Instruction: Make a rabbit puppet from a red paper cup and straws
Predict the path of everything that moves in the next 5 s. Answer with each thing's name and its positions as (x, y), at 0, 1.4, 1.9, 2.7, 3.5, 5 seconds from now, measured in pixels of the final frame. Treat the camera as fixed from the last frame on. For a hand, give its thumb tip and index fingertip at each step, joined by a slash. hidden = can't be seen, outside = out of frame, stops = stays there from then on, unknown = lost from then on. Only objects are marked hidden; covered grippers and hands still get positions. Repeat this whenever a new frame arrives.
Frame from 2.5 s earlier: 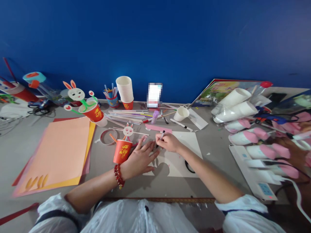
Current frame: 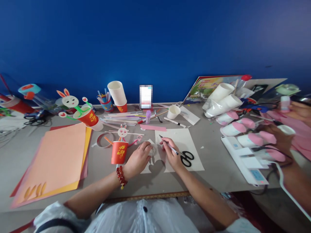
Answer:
black and white pen: (170, 146) (170, 147) (163, 146) (161, 146) (155, 151) (157, 142)
right hand: (165, 143)/(161, 140) (165, 143)/(162, 140) (158, 149)/(158, 150) (156, 148)/(156, 151) (154, 150)/(153, 152) (153, 145)/(155, 148)

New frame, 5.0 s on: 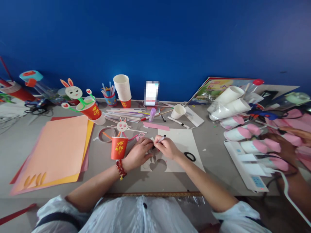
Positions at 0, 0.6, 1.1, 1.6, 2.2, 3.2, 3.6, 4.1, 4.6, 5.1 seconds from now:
black and white pen: (160, 140) (163, 144) (168, 144) (181, 143) (169, 130) (175, 119) (168, 110) (174, 113) (170, 147) (175, 151)
small clear tape roll: hidden (152, 151) (152, 151) (147, 143) (162, 132) (161, 123) (161, 119) stops
black pen cap: (163, 118) (163, 118) (163, 118) (163, 118) (163, 118) hidden hidden hidden (149, 139) (148, 140)
left hand: (153, 155)/(156, 147) (153, 155)/(156, 147) (153, 155)/(157, 146) (145, 147)/(146, 130) (148, 152)/(149, 135) (114, 146)/(118, 145) (121, 153)/(125, 153) (130, 151)/(136, 146) (143, 147)/(147, 142) (142, 147)/(147, 142)
right hand: (156, 143)/(157, 147) (157, 146)/(158, 149) (162, 144)/(162, 148) (173, 145)/(169, 139) (164, 136)/(160, 135) (177, 120)/(173, 120) (169, 116)/(165, 113) (168, 117)/(167, 113) (166, 144)/(158, 141) (171, 145)/(163, 151)

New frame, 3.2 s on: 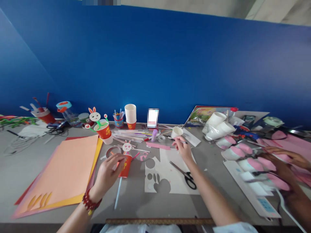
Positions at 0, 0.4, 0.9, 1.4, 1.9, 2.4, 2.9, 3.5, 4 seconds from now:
black and white pen: (174, 139) (168, 131) (173, 133) (171, 159) (175, 163) (174, 172) (172, 164) (171, 143) (171, 143)
black pen cap: hidden hidden hidden (152, 158) (151, 159) (153, 173) (155, 165) hidden hidden
left hand: (124, 160)/(127, 160) (129, 167)/(133, 167) (138, 165)/(143, 160) (149, 161)/(152, 157) (148, 161)/(152, 157) (149, 173)/(153, 170) (154, 176)/(155, 160) (146, 182)/(150, 176) (150, 191)/(153, 178)
right hand: (176, 140)/(173, 140) (169, 137)/(165, 134) (169, 137)/(167, 133) (168, 157)/(161, 156) (172, 158)/(166, 164) (169, 166)/(164, 173) (172, 161)/(167, 166) (173, 160)/(166, 157) (196, 183)/(192, 180)

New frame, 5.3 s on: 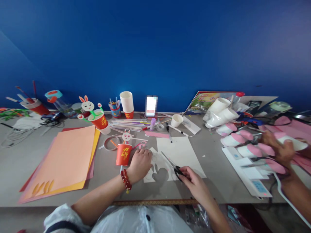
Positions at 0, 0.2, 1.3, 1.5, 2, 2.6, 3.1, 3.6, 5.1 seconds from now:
black-handled scissors: (175, 168) (174, 169) (174, 188) (172, 183) (172, 180) (172, 181) (171, 182) (170, 181) (163, 182)
large white paper sheet: (178, 157) (177, 158) (182, 160) (182, 161) (183, 160) (182, 160) (182, 160) (183, 162) (193, 153)
left hand: (152, 165)/(150, 156) (151, 165)/(150, 157) (159, 166)/(157, 162) (161, 171)/(157, 165) (164, 167)/(160, 165) (165, 168)/(160, 166) (164, 168)/(160, 166) (166, 172)/(162, 168) (153, 163)/(153, 159)
right hand: (179, 174)/(179, 173) (179, 175)/(179, 173) (174, 188)/(171, 200) (173, 183)/(168, 197) (173, 181)/(167, 192) (171, 182)/(168, 196) (169, 183)/(167, 197) (169, 181)/(168, 192) (170, 182)/(166, 197)

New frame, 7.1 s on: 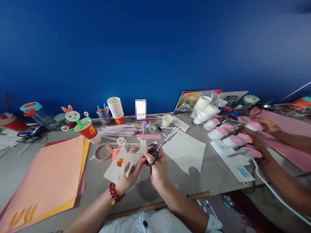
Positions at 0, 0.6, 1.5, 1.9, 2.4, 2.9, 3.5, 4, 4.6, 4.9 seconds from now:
black-handled scissors: (158, 148) (149, 163) (145, 162) (145, 163) (145, 163) (145, 163) (145, 163) (146, 163) (150, 166) (150, 167)
white paper piece with holes and traced circles: (125, 161) (126, 147) stops
right hand: (145, 153)/(150, 150) (146, 167)/(148, 170) (142, 168)/(142, 171) (142, 168)/(139, 170) (142, 167)/(141, 170) (141, 167)/(141, 169) (142, 166)/(144, 170) (143, 167)/(145, 172) (145, 171)/(149, 175) (146, 173)/(150, 176)

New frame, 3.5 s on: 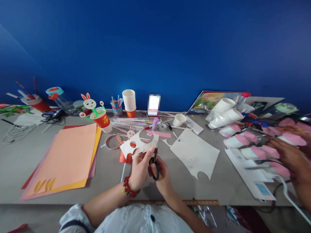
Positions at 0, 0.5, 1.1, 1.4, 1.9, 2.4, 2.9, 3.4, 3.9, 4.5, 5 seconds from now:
black-handled scissors: (155, 160) (156, 160) (159, 163) (160, 164) (161, 166) (162, 166) (163, 166) (163, 166) (163, 165) (165, 165) (166, 166)
white paper piece with holes and traced circles: (139, 143) (139, 143) (139, 142) (139, 142) (140, 142) (140, 141) (141, 142) (141, 141) (142, 140) (143, 138) (144, 136)
left hand: (153, 148)/(154, 157) (153, 148)/(156, 152) (152, 150)/(154, 149) (152, 151)/(151, 159) (152, 151)/(150, 158) (153, 150)/(154, 156) (152, 154)/(151, 157) (152, 154)/(149, 159) (152, 154)/(153, 156) (152, 151)/(157, 151) (152, 151)/(156, 151)
right hand: (152, 162)/(152, 166) (153, 163)/(154, 168) (155, 167)/(157, 172) (155, 169)/(158, 173) (157, 171)/(159, 174) (159, 171)/(164, 175) (161, 173)/(164, 174) (162, 173)/(164, 176) (160, 172)/(165, 176) (161, 172)/(170, 174) (161, 173)/(170, 174)

